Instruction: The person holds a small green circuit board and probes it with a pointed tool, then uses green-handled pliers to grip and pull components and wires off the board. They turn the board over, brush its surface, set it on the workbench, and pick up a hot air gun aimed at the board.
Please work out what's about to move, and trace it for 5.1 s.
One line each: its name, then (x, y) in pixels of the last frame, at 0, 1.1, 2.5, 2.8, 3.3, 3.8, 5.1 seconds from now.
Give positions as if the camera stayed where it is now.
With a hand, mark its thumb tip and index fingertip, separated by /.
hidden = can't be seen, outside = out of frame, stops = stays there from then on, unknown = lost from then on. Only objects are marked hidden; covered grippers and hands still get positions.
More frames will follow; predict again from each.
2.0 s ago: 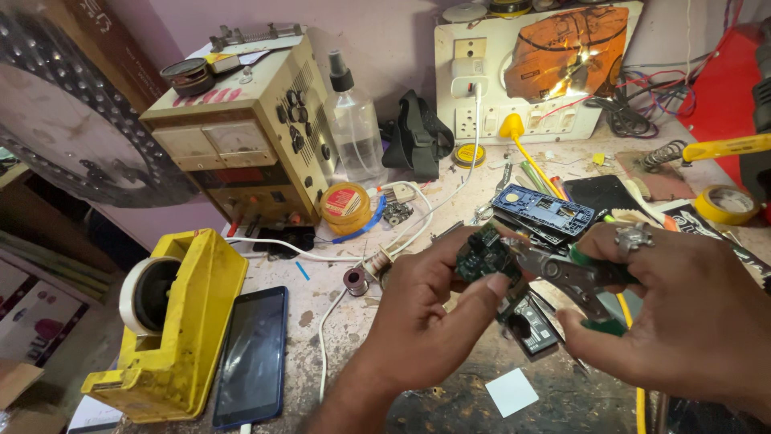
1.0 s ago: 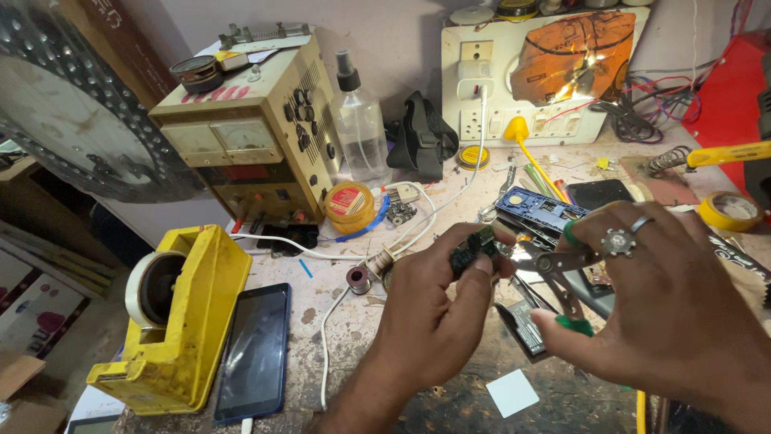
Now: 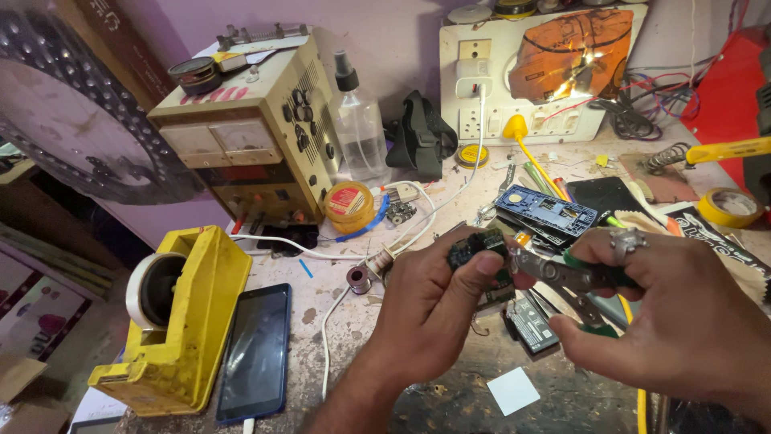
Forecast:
green-handled pliers: (576, 280) (578, 279) (592, 290) (602, 285) (591, 282) (587, 288) (583, 295)
left hand: (494, 253)/(511, 263) (501, 268)/(505, 249) (494, 259)/(516, 241) (502, 253)/(524, 232) (498, 260)/(521, 227) (493, 266)/(520, 232) (488, 250)/(507, 240)
right hand: (562, 329)/(577, 273) (552, 320)/(590, 240) (566, 332)/(575, 288) (575, 328)/(587, 283) (565, 336)/(581, 272) (558, 343)/(575, 292) (565, 342)/(588, 293)

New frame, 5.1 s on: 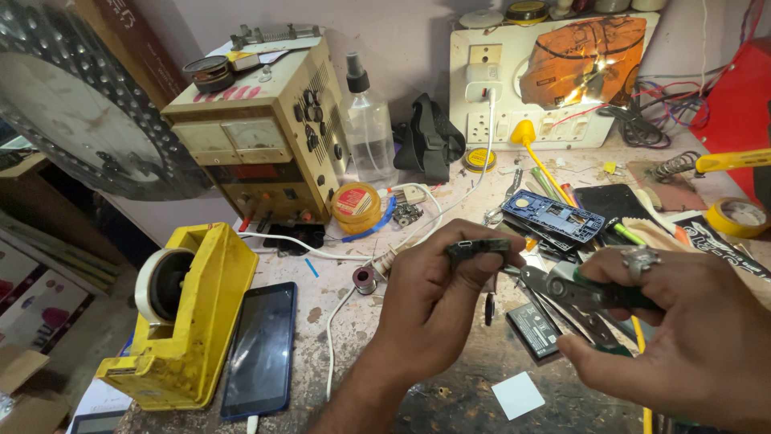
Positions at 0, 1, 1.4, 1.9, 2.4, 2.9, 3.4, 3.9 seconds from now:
small green circuit board: (479, 250) (473, 243) (486, 245) (476, 237) (489, 237) (512, 237) (525, 249) (525, 249)
green-handled pliers: (588, 301) (600, 281) (587, 278) (618, 251) (597, 272) (586, 326) stops
left hand: (495, 253)/(514, 244) (491, 263)/(492, 212) (500, 268)/(477, 197) (495, 258)/(466, 165) (503, 259)/(502, 224) (503, 256)/(519, 231) (513, 268)/(519, 248) (516, 268)/(530, 249)
right hand: (569, 348)/(593, 299) (555, 302)/(599, 235) (570, 322)/(585, 240) (605, 249)/(655, 222) (603, 240)/(621, 234) (572, 260)/(571, 222) (559, 298)/(563, 276) (568, 296)/(572, 274)

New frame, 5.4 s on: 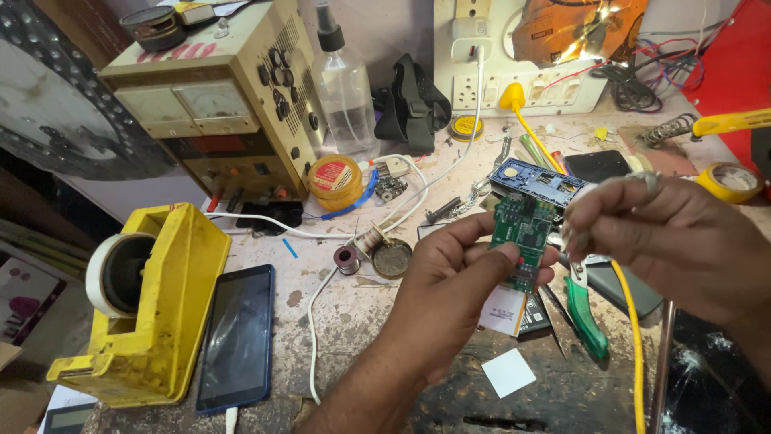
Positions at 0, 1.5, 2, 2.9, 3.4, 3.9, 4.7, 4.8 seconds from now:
small green circuit board: (522, 237) (535, 265) stops
left hand: (513, 252)/(530, 228) (540, 289)/(548, 255) (544, 292)/(556, 258) (541, 289)/(551, 256) (530, 281)/(546, 243) (538, 284)/(549, 250) stops
right hand: (608, 225)/(577, 223) (574, 268)/(552, 230) (578, 265)/(566, 237) (570, 258)/(555, 232) (589, 256)/(556, 220) (587, 264)/(562, 223) (592, 263)/(571, 233) (591, 263)/(564, 230)

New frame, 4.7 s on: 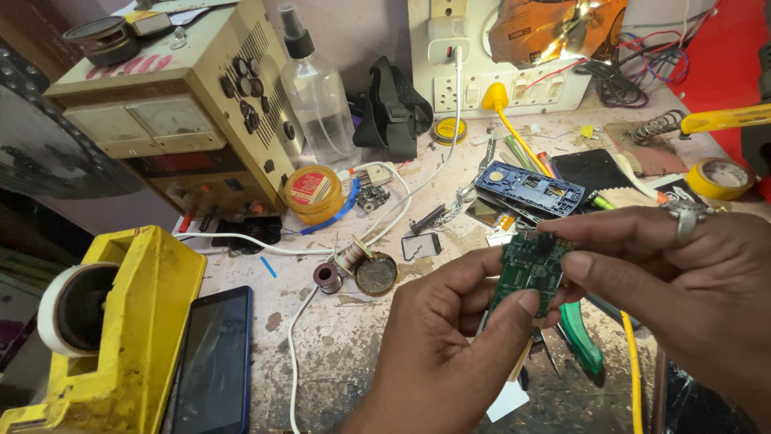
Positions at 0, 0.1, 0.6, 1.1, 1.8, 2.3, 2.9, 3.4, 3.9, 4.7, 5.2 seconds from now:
small green circuit board: (528, 275) (528, 274) (533, 273) (532, 275) (524, 273) (529, 277) (521, 281) (444, 294) (474, 310) (474, 316) (473, 317)
left hand: (532, 304)/(545, 259) (530, 302)/(539, 259) (525, 298)/(541, 268) (528, 297)/(542, 266) (527, 294)/(541, 244) (533, 305)/(547, 266) (519, 301)/(515, 260) (462, 332)/(451, 272) (468, 341)/(470, 283) (468, 342)/(468, 294) (469, 343)/(467, 299)
right hand: (583, 268)/(561, 237) (583, 269)/(553, 235) (591, 293)/(587, 244) (591, 290)/(584, 250) (578, 266)/(573, 228) (575, 276)/(566, 235) (550, 273)/(528, 220) (527, 305)/(526, 271) (512, 343)/(502, 276) (523, 360)/(516, 288) (522, 365)/(514, 292)

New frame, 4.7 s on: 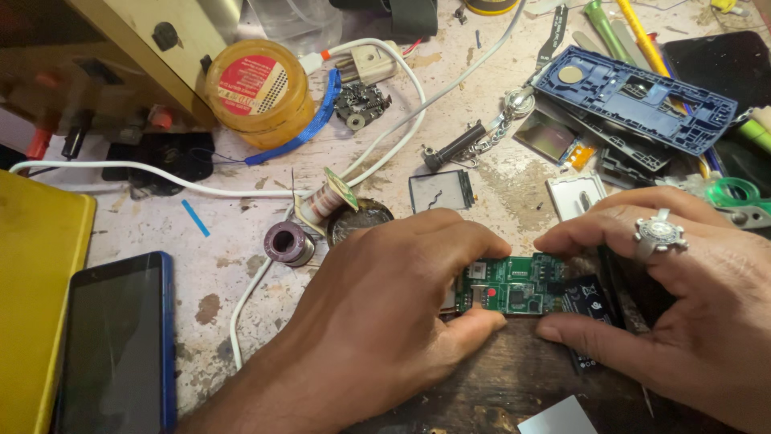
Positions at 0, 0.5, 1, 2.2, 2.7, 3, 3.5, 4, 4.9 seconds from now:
small green circuit board: (504, 286) (501, 286) (505, 288) (528, 286) (511, 290) (499, 295) (484, 306) stops
left hand: (497, 327)/(498, 257) (499, 329)/(496, 263) (499, 329)/(499, 261) (521, 332)/(518, 248) (505, 334)/(494, 264) (485, 341)/(474, 274) (472, 242)/(453, 177) outside outside
right hand: (554, 332)/(557, 243) (551, 337)/(553, 246) (552, 337)/(555, 247) (560, 322)/(547, 240) (568, 327)/(536, 234) (566, 318)/(543, 242) outside (760, 67)/outside outside

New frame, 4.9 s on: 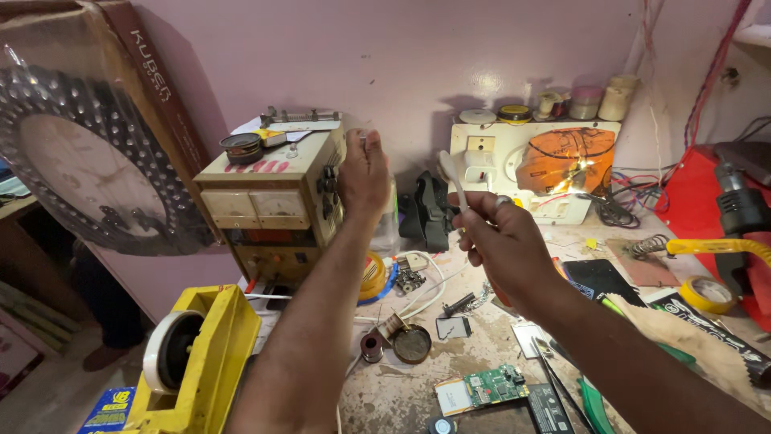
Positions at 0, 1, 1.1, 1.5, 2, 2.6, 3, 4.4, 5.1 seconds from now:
small green circuit board: (485, 388) (485, 388) (485, 388) (485, 388) (485, 388) (485, 388) (485, 388) (501, 365) (487, 348)
white and orange toothbrush: (466, 217) (386, 205) (387, 206) (383, 206) (383, 204) (450, 212) (491, 255) (576, 395) (571, 394)
clear spray bottle: (385, 217) (372, 216) (373, 217) (371, 218) (369, 215) (375, 211) stops
clear spray bottle cap: (365, 142) hidden hidden hidden hidden (356, 122) (362, 146) hidden hidden
left hand: (376, 125)/(376, 135) (366, 130)/(359, 129) (360, 128)/(359, 132) (366, 127)/(354, 128) (366, 127)/(364, 130) (366, 104)/(369, 99) (380, 133)/(377, 114) (515, 383)/(486, 341) (498, 374)/(471, 331)
right hand: (463, 217)/(452, 204) (382, 193)/(388, 181) (383, 194)/(386, 181) (380, 194)/(384, 180) (382, 196)/(386, 182) (443, 202)/(445, 186) (494, 263)/(486, 244) outside/(610, 426) outside/(605, 416)

